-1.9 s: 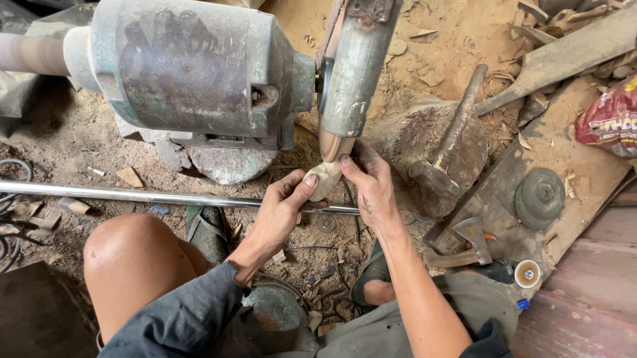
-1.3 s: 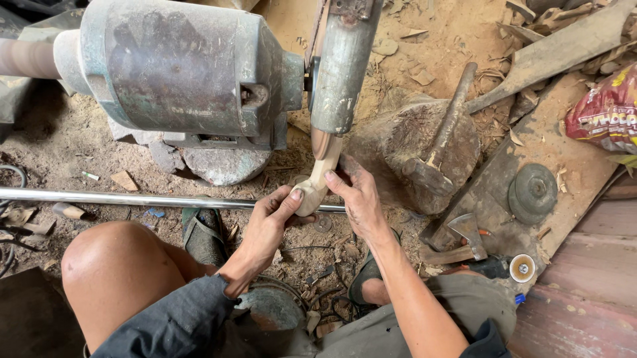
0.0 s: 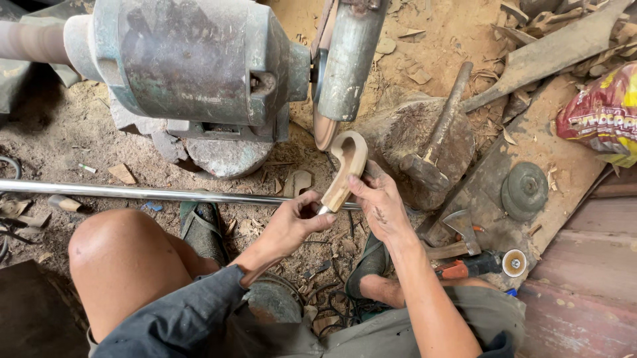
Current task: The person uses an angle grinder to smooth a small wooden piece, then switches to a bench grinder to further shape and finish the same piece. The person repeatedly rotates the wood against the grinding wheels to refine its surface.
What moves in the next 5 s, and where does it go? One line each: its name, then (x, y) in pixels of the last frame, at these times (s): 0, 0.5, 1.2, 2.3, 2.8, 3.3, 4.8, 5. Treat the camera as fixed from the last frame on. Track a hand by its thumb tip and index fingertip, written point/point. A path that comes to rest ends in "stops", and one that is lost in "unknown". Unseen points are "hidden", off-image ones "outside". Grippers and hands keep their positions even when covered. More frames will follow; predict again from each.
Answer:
curved wooden handle with metal ferrule: (348, 172) (335, 156) (332, 145) (328, 153) (351, 178) (331, 162) (332, 149) (331, 147)
left hand: (332, 220)/(329, 203) (331, 202)/(335, 190) (334, 161)/(336, 161) (330, 188)/(333, 188) (343, 235)/(333, 232) (335, 210)/(337, 207) (335, 162)/(337, 160) (333, 178)/(335, 176)
right hand: (354, 176)/(349, 156) (348, 140)/(343, 118) (347, 108)/(339, 98) (340, 126)/(336, 110) (374, 166)/(354, 141) (344, 149)/(339, 125) (346, 105)/(338, 98) (342, 116)/(339, 100)

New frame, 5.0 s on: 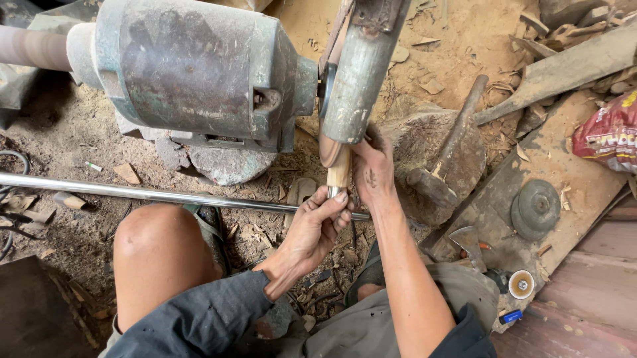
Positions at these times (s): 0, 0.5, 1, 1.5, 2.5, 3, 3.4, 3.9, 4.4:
curved wooden handle with metal ferrule: (339, 166) (356, 196) (341, 182) (338, 174) (341, 171) (361, 187) (365, 195) (348, 195) (341, 181)
left hand: (340, 198)/(342, 195) (351, 252)/(355, 240) (345, 236)/(351, 229) (344, 199)/(346, 198) (347, 190)/(349, 188) (350, 249)/(348, 237) (360, 249)/(363, 244) (367, 250)/(368, 243) (353, 222)/(354, 221)
right hand: (353, 135)/(350, 118) (371, 195)/(369, 152) (348, 180)/(349, 144) (354, 142)/(351, 125) (358, 132)/(352, 123) (382, 192)/(370, 159) (375, 200)/(375, 162) (354, 204)/(359, 156) (349, 162)/(354, 131)

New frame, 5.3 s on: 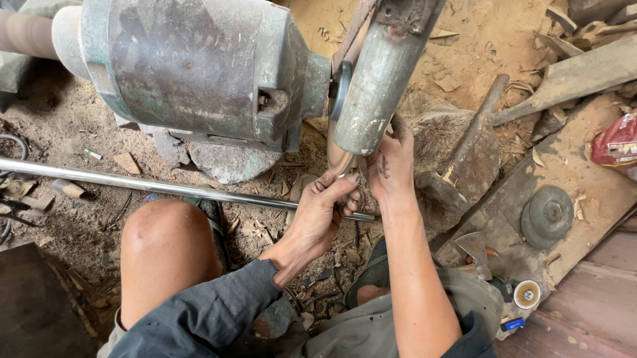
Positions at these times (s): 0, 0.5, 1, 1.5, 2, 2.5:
curved wooden handle with metal ferrule: (348, 169) (346, 187) (371, 210) (360, 204) (348, 190) (350, 178)
left hand: (353, 181)/(354, 180) (359, 235)/(356, 233) (362, 269)/(357, 251) (355, 262)/(354, 248) (353, 247)/(354, 239) (344, 221)/(340, 217)
right hand: (374, 128)/(384, 105) (354, 176)/(360, 137) (392, 219)/(376, 178) (376, 215)/(373, 166) (355, 193)/(358, 150) (370, 157)/(361, 136)

